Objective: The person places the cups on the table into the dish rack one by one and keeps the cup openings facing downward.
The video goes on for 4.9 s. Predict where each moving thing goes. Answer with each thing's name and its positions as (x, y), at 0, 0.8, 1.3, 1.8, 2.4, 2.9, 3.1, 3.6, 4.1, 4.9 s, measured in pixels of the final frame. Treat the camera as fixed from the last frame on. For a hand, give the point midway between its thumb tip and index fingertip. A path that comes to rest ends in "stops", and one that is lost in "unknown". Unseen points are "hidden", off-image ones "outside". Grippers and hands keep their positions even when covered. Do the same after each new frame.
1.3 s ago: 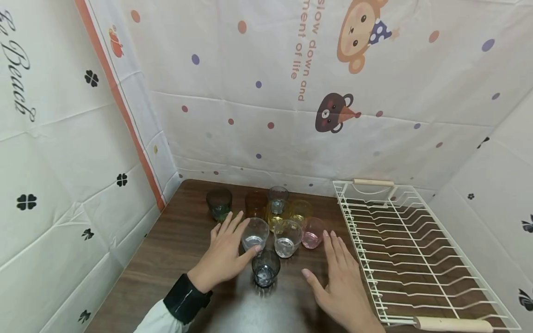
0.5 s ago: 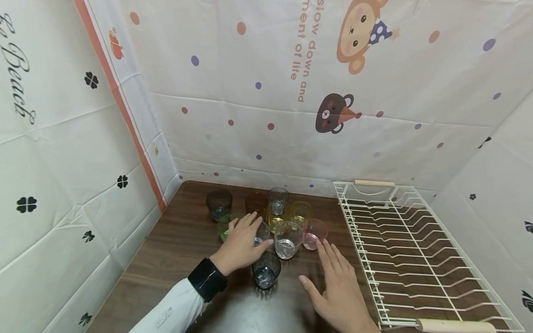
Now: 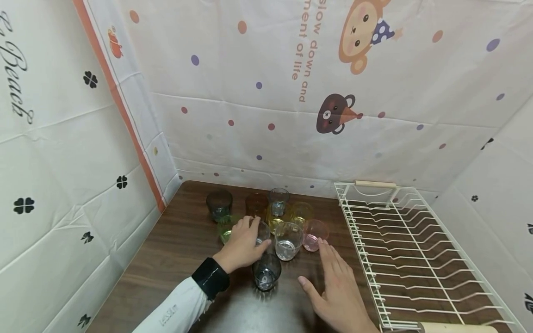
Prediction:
clear plastic cup: (261, 235) (263, 235) (264, 234) (263, 234) (261, 235) (258, 235) (258, 236) (256, 240) (258, 242) (265, 247)
left hand: (266, 230) (266, 231) (265, 232) (266, 232) (265, 231) (263, 229) (261, 227) (250, 225) (247, 227) (248, 233)

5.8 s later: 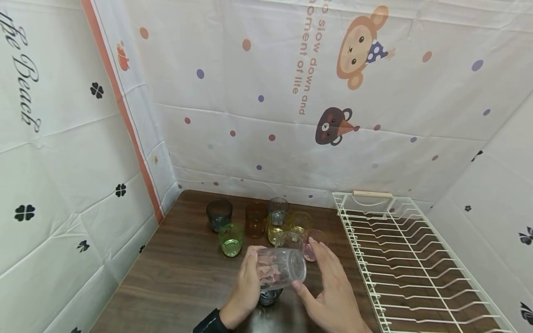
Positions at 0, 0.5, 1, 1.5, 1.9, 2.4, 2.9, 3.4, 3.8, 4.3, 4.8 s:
clear plastic cup: (280, 267) (280, 269) (284, 273) (287, 278) (288, 279) (291, 281) (292, 283) (302, 280) (319, 270) (355, 253) (380, 241)
left hand: (263, 252) (264, 254) (269, 259) (275, 263) (276, 263) (279, 264) (280, 266) (276, 262) (271, 263) (262, 267) (257, 268)
right hand: (302, 263) (302, 264) (300, 266) (297, 273) (298, 276) (300, 279) (303, 282) (316, 282) (335, 275) (373, 257) (396, 237)

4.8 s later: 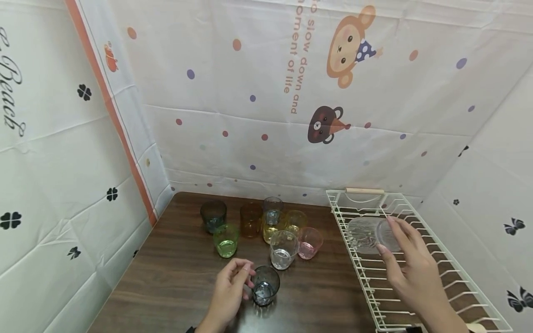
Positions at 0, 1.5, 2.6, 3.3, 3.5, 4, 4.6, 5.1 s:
clear plastic cup: (373, 236) (366, 225) (357, 217) (351, 208) (350, 207) stops
left hand: (253, 268) (252, 278) (253, 280) (255, 281) (255, 281) (255, 284) stops
right hand: (388, 232) (376, 215) (362, 210) (357, 202) stops

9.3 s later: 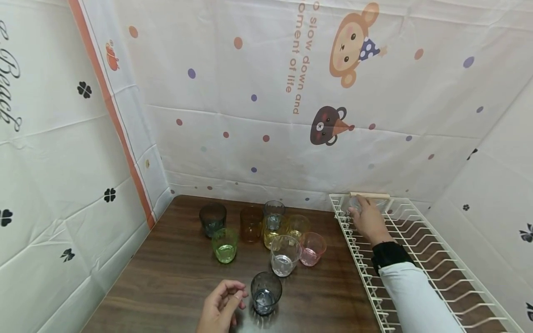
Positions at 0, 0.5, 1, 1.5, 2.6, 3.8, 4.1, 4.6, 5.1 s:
clear plastic cup: (352, 208) (352, 207) (353, 207) (365, 214) stops
smoky dark grey cup: (266, 292) (266, 292) (266, 292) (266, 292) (269, 295) (275, 296) stops
left hand: (244, 292) (245, 292) (246, 292) (245, 293) (279, 290) (286, 296) stops

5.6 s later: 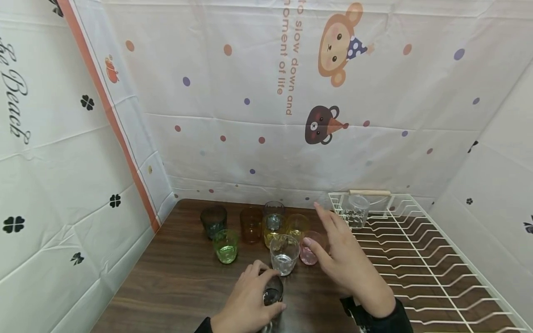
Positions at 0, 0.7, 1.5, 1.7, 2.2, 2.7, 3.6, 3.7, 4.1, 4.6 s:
smoky dark grey cup: (273, 291) (277, 280) (270, 265) (264, 261) (261, 259) (261, 260) (265, 262) (266, 263) (268, 265) (269, 268)
left hand: (286, 293) (278, 272) (259, 253) (256, 250) (255, 248) (255, 249) (258, 251) (259, 251) (261, 255) (260, 257)
right hand: (312, 222) (316, 222) (315, 222) (314, 223) (313, 225) (313, 226) (296, 242) (293, 244) (278, 255) (269, 264)

